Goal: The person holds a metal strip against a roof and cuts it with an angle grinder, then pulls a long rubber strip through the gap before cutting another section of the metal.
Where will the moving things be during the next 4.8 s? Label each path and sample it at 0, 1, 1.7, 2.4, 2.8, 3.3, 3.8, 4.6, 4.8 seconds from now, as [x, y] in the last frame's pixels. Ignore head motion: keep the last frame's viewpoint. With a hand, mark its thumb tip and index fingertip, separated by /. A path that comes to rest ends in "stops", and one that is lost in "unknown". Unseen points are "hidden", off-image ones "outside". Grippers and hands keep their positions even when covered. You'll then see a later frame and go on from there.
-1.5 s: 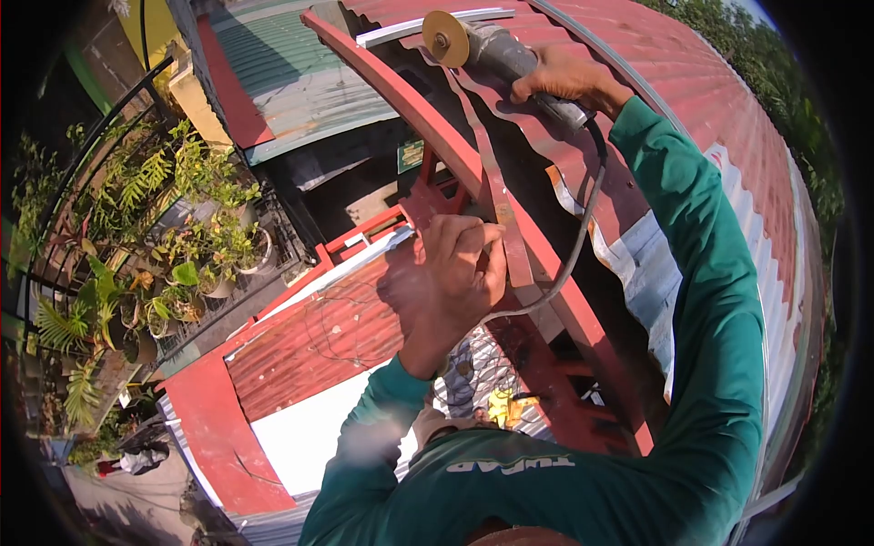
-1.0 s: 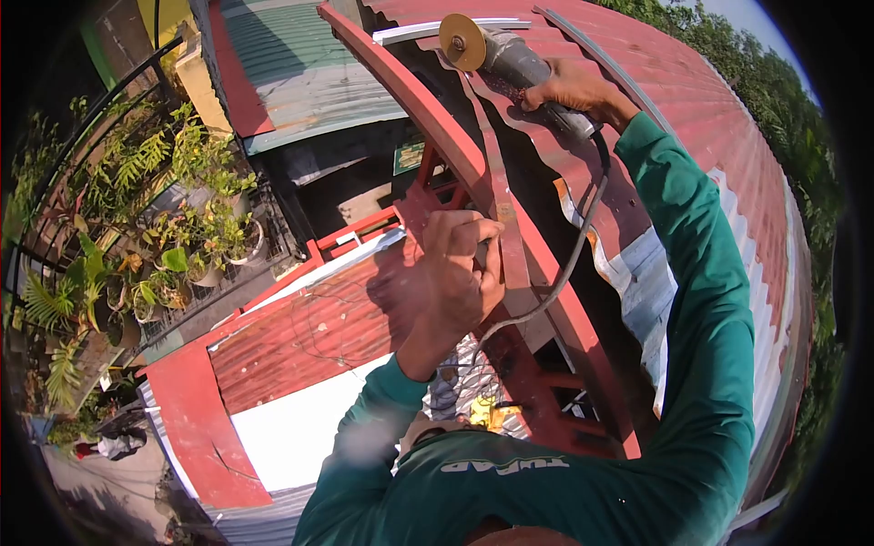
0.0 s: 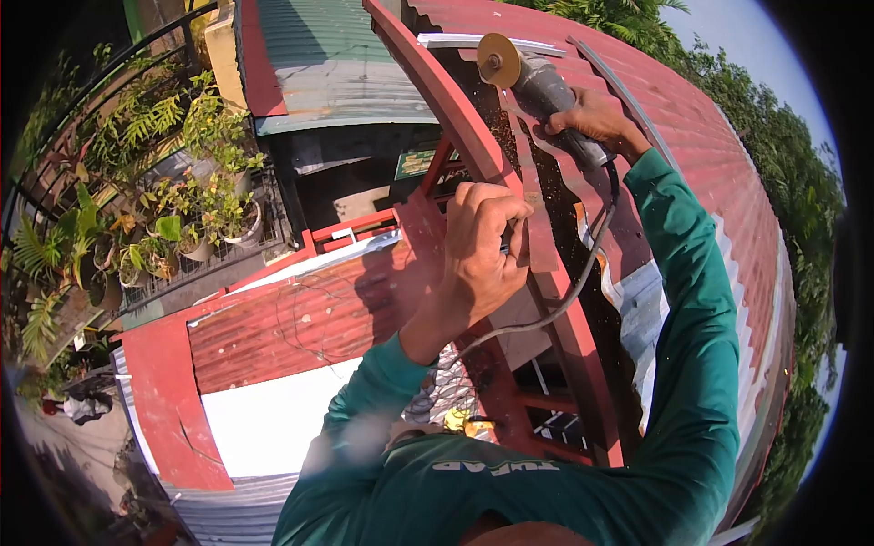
corded angle grinder: [544, 90] [552, 95] [560, 102] [554, 94] [549, 95] stops
thin red metal strip: [531, 191] [595, 238] [627, 284] [626, 258] [610, 216] [601, 240] [572, 249] [528, 239] [526, 242]
left hand: [516, 223]/[524, 207] [540, 205]/[528, 194] [581, 224]/[612, 183] [581, 210]/[615, 196] [547, 187]/[561, 170] [589, 202]/[556, 172] [556, 192]/[537, 159] [539, 184]/[520, 157] [539, 182]/[520, 156]

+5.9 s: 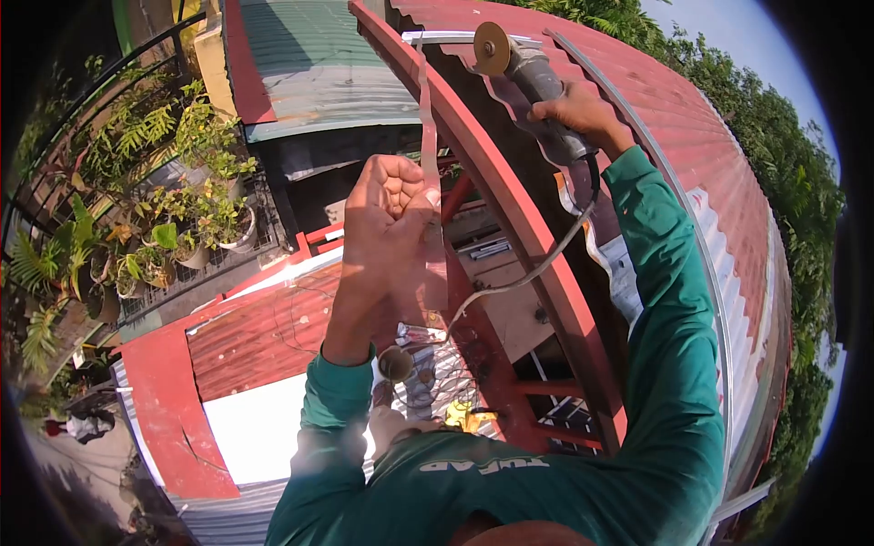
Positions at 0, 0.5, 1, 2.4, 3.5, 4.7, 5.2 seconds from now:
corded angle grinder: [535, 81] [669, 207] [695, 318] [699, 335] [725, 442] [705, 449] [753, 387]
thin red metal strip: [432, 177] [333, 366] [311, 411] [344, 471] stops
left hand: [431, 194]/[415, 176] [332, 360]/[331, 355] [314, 408]/[305, 404] [545, 426]/[538, 403] [585, 510]/[593, 491] [660, 529]/[676, 473] [734, 463]/[742, 441]
right hand: [535, 115]/[547, 104] [650, 163]/[643, 156] [697, 257]/[680, 252] [679, 372]/[683, 339] [710, 456]/[708, 439] [675, 488]/[689, 455] [728, 418]/[744, 376]

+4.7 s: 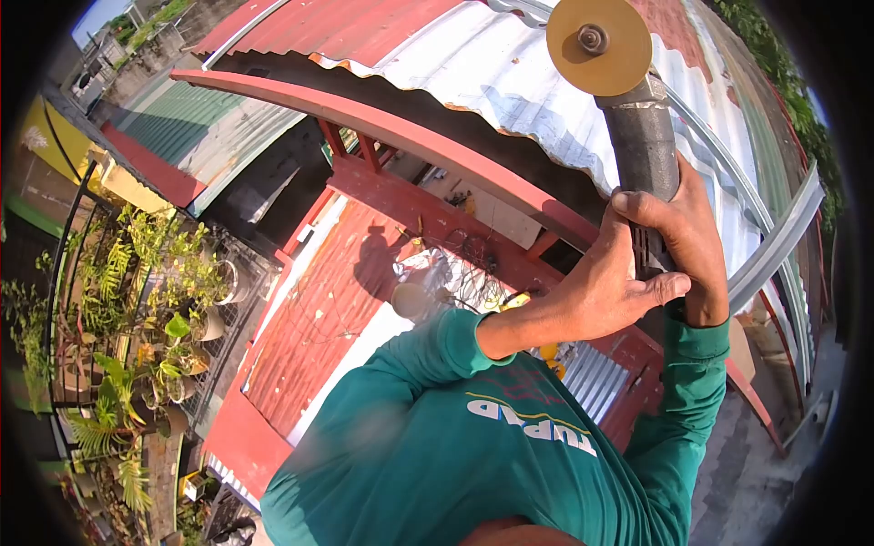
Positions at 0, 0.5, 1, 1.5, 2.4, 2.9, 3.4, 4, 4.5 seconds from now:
corded angle grinder: [636, 130] [599, 11] [461, 19] [436, 27] [435, 33] [431, 35] [431, 35] [434, 36] [448, 29]
left hand: [678, 283]/[642, 194] [698, 118]/[678, 83] [540, 40]/[532, 43] [459, 17]/[479, 30] [457, 22]/[476, 32] [455, 26]/[474, 32] [456, 29]/[472, 35] [457, 30]/[475, 35] [483, 26]/[492, 36]
right hand: [627, 196]/[632, 157] [600, 60]/[599, 24] [489, 54]/[479, 35] [467, 55]/[454, 39] [466, 56]/[451, 41] [466, 57]/[450, 42] [465, 58]/[450, 44] [468, 61]/[457, 46] [478, 63]/[464, 39]

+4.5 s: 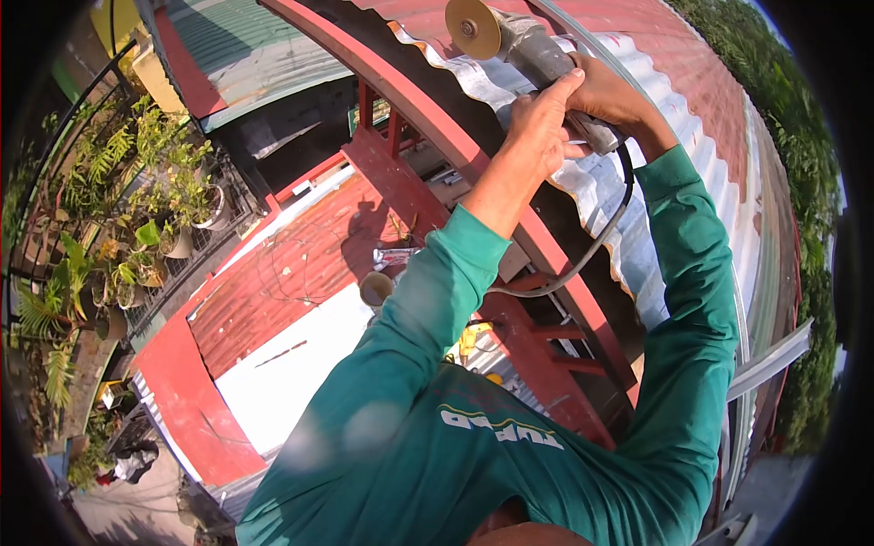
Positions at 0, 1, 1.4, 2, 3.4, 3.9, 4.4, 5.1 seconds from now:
corded angle grinder: [538, 57] [580, 70] [547, 56] [535, 57] [528, 58] [537, 64] [541, 70] [548, 78]
left hand: [576, 72]/[574, 82] [612, 98]/[606, 105] [579, 62]/[583, 78] [565, 61]/[568, 70] [554, 59]/[558, 70] [567, 68]/[569, 76] [570, 73]/[571, 84] [574, 79]/[586, 99]
right hand: [552, 102]/[547, 73] [590, 147]/[592, 98] [584, 136]/[570, 85] [578, 128]/[562, 80] [572, 123]/[561, 80] [582, 131]/[570, 86] [581, 133]/[574, 92] [590, 142]/[582, 100]

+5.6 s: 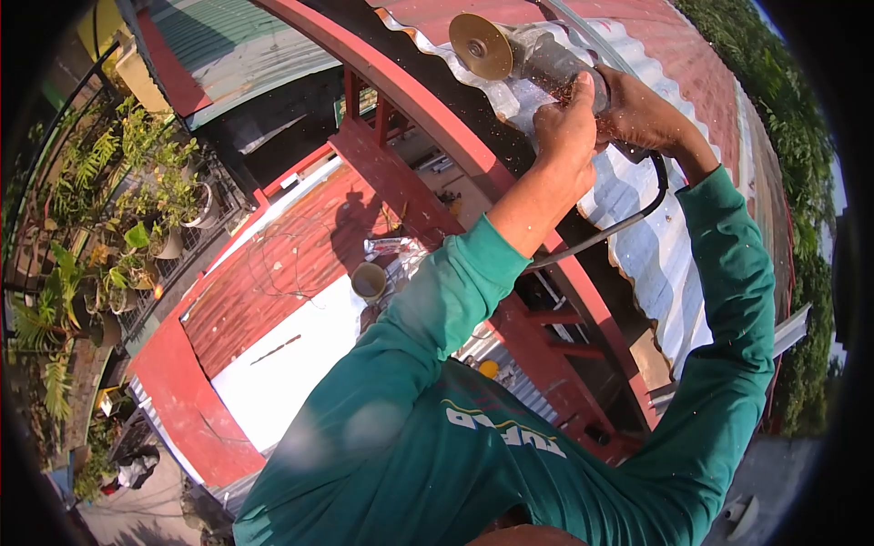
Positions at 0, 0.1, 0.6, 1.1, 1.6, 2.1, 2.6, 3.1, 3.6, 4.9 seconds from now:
corded angle grinder: [550, 67] [553, 67] [553, 68] [556, 77] [586, 87] [586, 94] [585, 93] [583, 97] [589, 106] [685, 159]
left hand: [583, 75]/[588, 85] [584, 75]/[589, 85] [583, 76]/[592, 93] [586, 85]/[590, 97] [618, 106]/[622, 126] [618, 108]/[625, 128] [615, 108]/[622, 122] [617, 110]/[612, 122] [620, 115]/[611, 128] [708, 195]/[694, 197]
right hand: [589, 130]/[583, 91] [587, 128]/[585, 88] [587, 129]/[584, 83] [593, 139]/[587, 100] [615, 160]/[608, 117] [616, 165]/[611, 121] [616, 166]/[610, 121] [619, 167]/[615, 126] [623, 176]/[616, 127] [669, 224]/[683, 179]

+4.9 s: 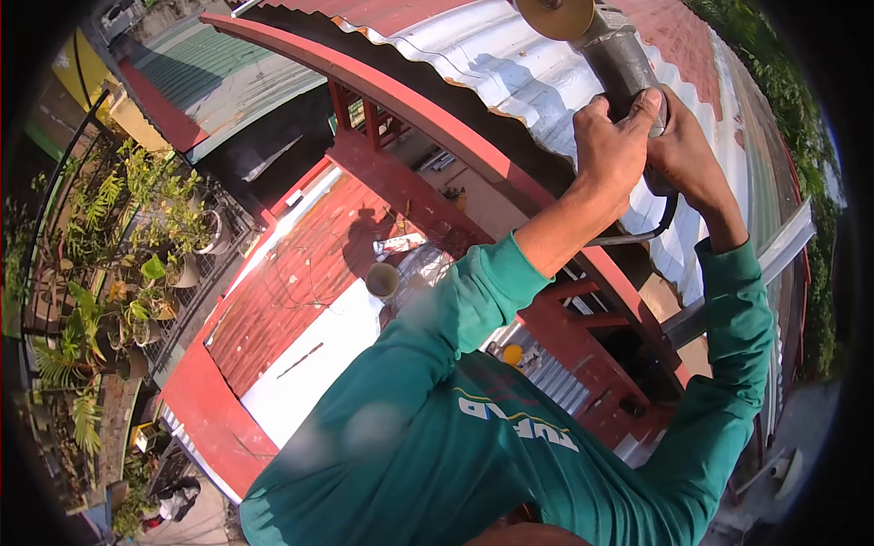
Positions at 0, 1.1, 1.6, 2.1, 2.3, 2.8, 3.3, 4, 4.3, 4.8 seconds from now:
corded angle grinder: [623, 71] hidden hidden [660, 236] [664, 176] [588, 74] [556, 64] [535, 55] stops

